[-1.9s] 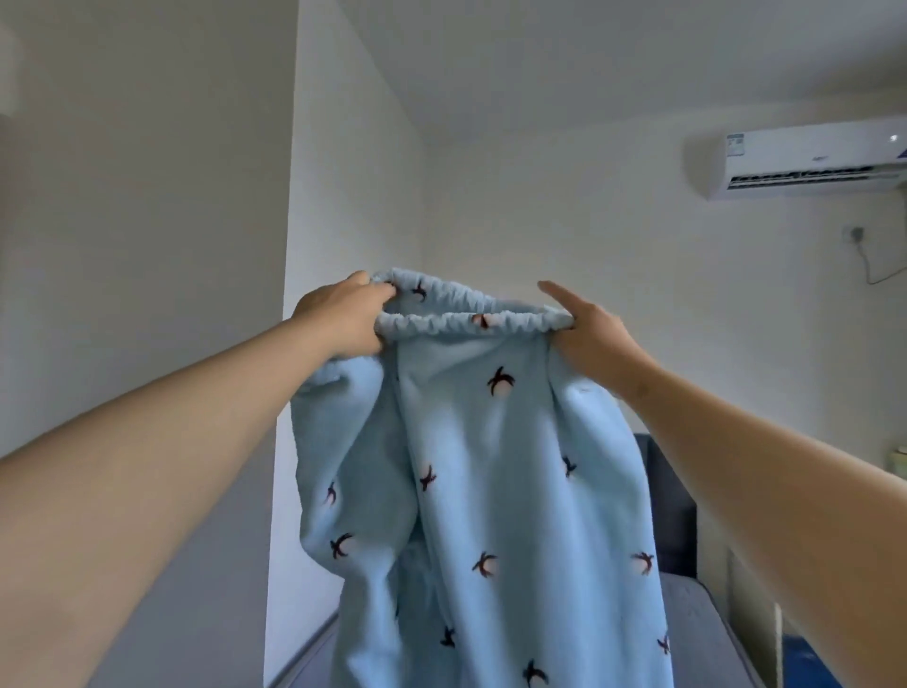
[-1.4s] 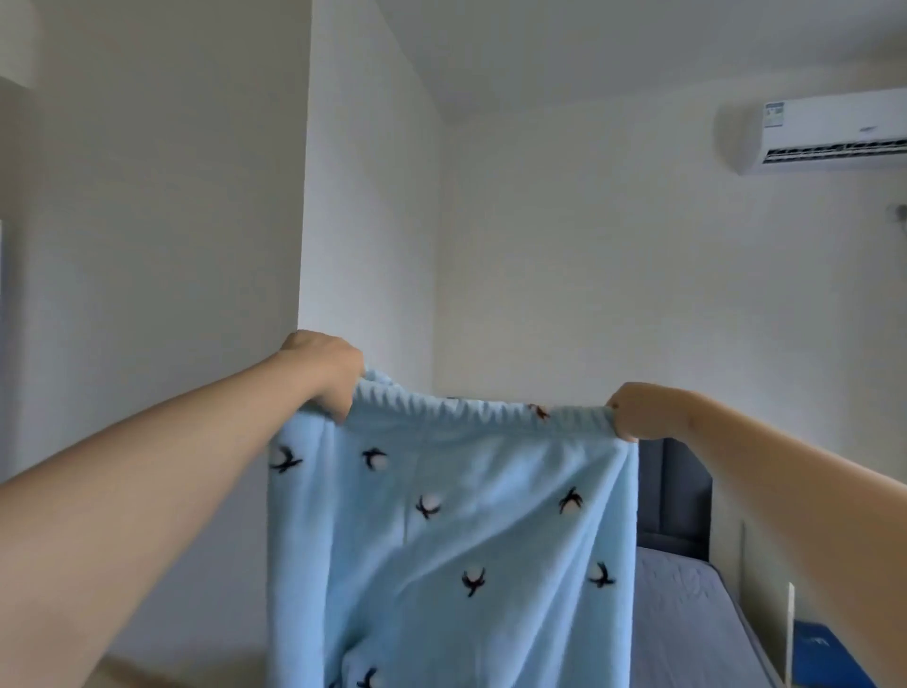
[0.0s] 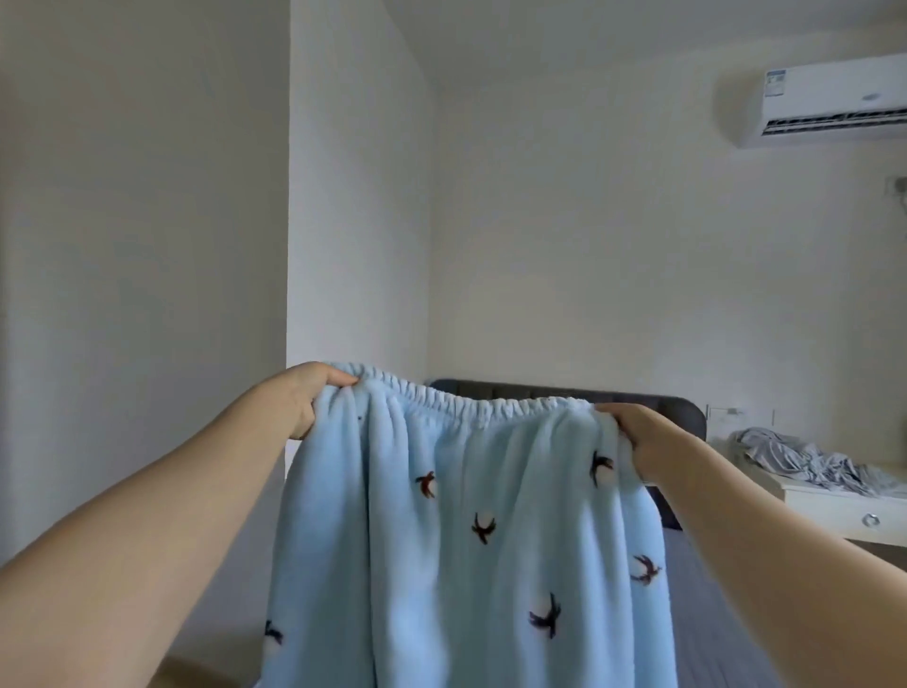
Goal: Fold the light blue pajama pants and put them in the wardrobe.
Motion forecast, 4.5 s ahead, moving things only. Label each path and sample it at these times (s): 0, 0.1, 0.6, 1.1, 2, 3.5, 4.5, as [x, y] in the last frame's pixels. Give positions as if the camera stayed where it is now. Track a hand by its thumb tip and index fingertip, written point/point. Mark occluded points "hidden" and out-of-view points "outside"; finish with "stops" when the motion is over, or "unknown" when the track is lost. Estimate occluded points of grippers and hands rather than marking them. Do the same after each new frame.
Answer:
light blue pajama pants: [468, 546] [473, 549] [469, 536] [456, 530] [427, 561] [396, 443] outside
left hand: [355, 389]/[361, 401] [379, 391]/[375, 399] [496, 365]/[463, 333] [422, 366]/[429, 328] [366, 372]/[376, 363] [324, 336]/[318, 329] outside
right hand: [601, 418]/[581, 425] [573, 406]/[571, 417] [528, 321]/[470, 357] [473, 415]/[501, 403] [487, 407]/[503, 384] [469, 351]/[478, 336] outside

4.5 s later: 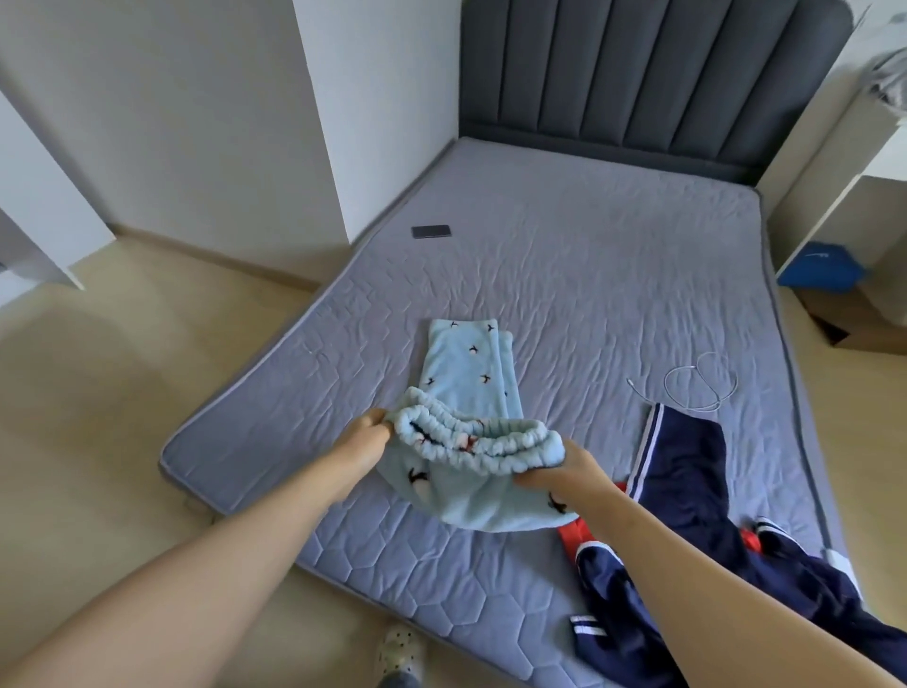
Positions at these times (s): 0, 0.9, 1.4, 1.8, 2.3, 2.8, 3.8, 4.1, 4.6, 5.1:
light blue pajama pants: [471, 433] [463, 360] [470, 389] [470, 396] [469, 406] [454, 482] [458, 463] stops
left hand: [397, 414]/[403, 414] [440, 309]/[423, 283] [462, 448]/[462, 416] [433, 515]/[451, 461] [433, 468]/[445, 449] [407, 571]/[407, 571] [427, 409]/[440, 403] [436, 449]/[421, 428] [428, 421]/[417, 431] [419, 416]/[413, 415]
right hand: [507, 483]/[512, 459] [499, 319]/[524, 299] [479, 441]/[479, 420] [467, 498]/[473, 450] [490, 475]/[476, 462] [470, 565]/[454, 560] [503, 427]/[497, 403] [503, 471]/[512, 460] [509, 462]/[510, 446] [529, 446]/[529, 449]

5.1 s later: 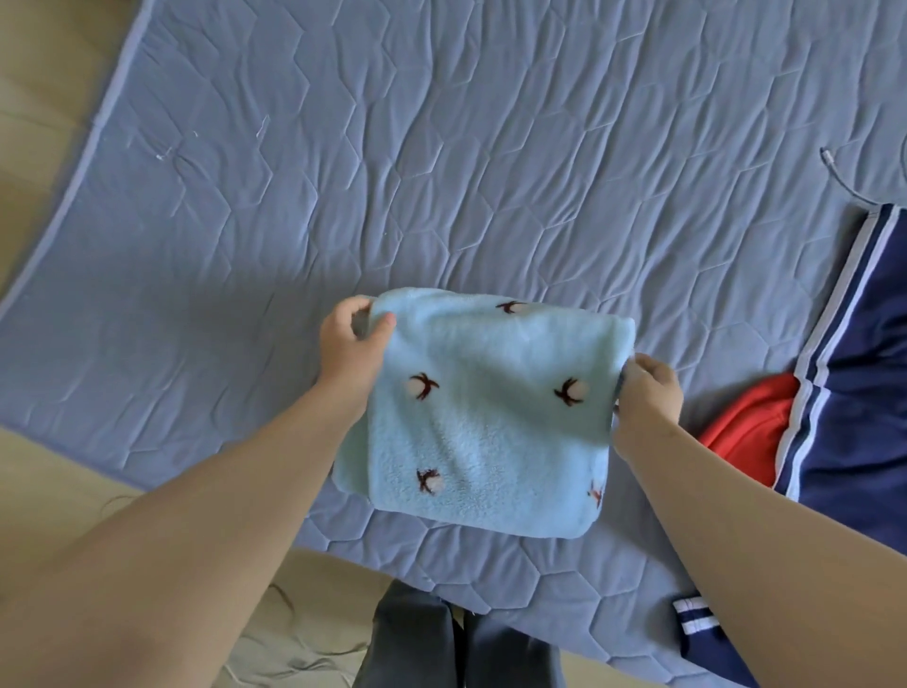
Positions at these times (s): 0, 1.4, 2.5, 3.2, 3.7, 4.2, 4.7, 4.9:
light blue pajama pants: [485, 414] [411, 511] hidden hidden hidden hidden hidden hidden
left hand: [391, 309]/[380, 305] [304, 485]/[317, 490] unknown
right hand: [628, 351]/[626, 354] [501, 444]/[488, 462] unknown

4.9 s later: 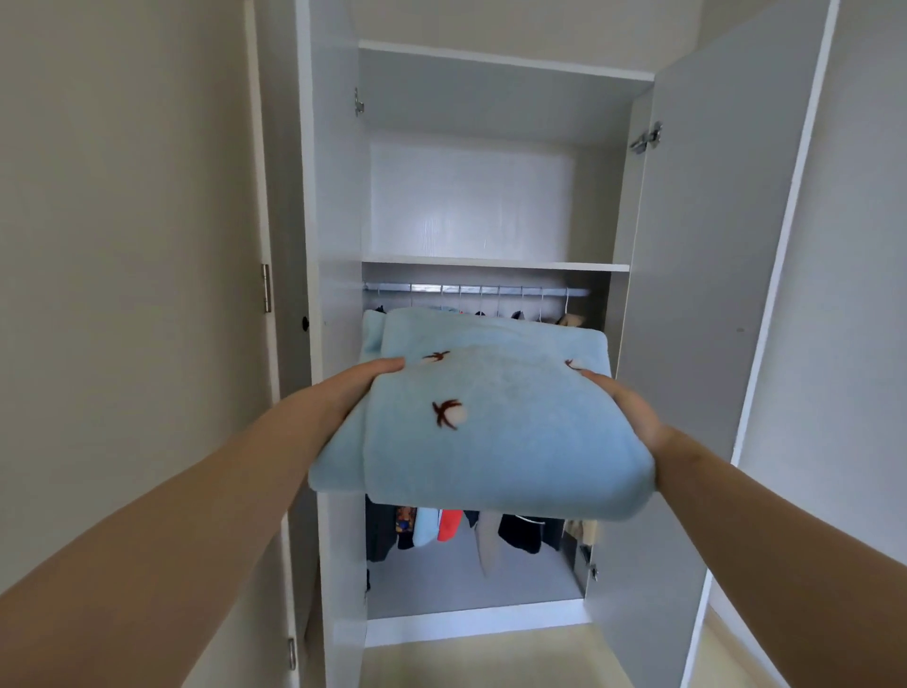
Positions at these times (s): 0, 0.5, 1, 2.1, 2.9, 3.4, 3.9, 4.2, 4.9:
light blue pajama pants: [486, 416] [504, 309] [465, 218] [426, 240] [421, 242] [416, 249] [416, 252] [419, 248] [413, 237]
left hand: [411, 361]/[417, 378] [457, 278]/[457, 290] [428, 191]/[435, 198] [395, 224]/[382, 228] [410, 230]/[402, 238] [414, 228]/[407, 232] [407, 243]/[395, 242] [407, 232]/[407, 231] [450, 229]/[453, 231]
right hand: [575, 372]/[556, 382] [552, 284]/[539, 290] [506, 206]/[498, 212] [462, 225]/[464, 233] [431, 229]/[429, 235] [419, 223]/[423, 227] [422, 230]/[423, 237] [430, 232]/[440, 242] [461, 234]/[459, 234]

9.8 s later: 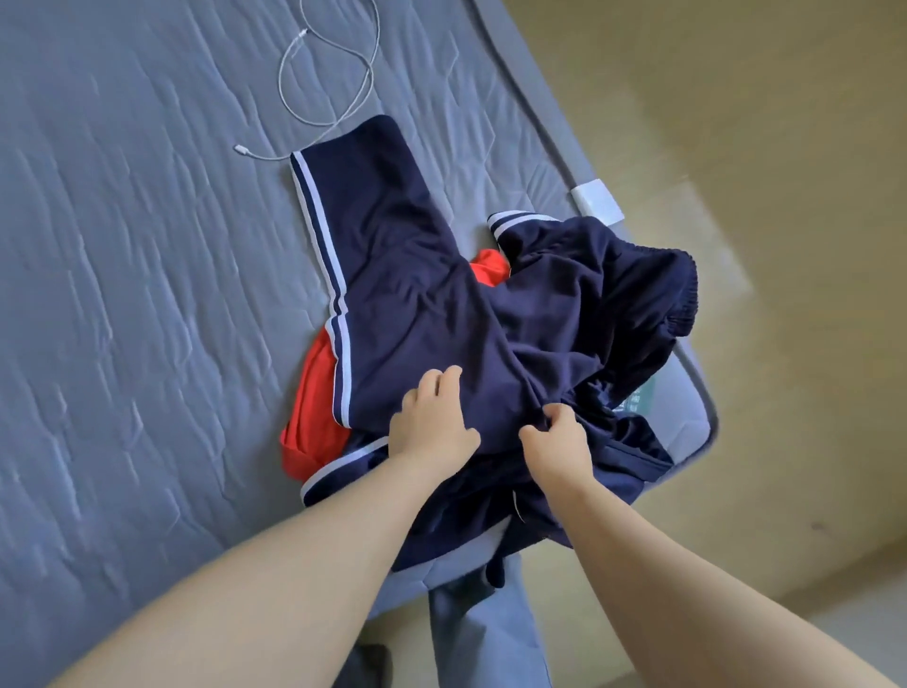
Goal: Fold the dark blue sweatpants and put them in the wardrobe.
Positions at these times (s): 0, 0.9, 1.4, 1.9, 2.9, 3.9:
dark blue sweatpants: [475, 333] [401, 383] [373, 427] [409, 410] [137, 580] hidden
left hand: [467, 422]/[453, 360] [218, 500]/[229, 470] [208, 529]/[206, 481] [397, 424]/[390, 366] outside unknown
right hand: [526, 432]/[526, 415] [290, 509]/[285, 514] [362, 520]/[349, 519] [489, 431]/[517, 387] outside unknown

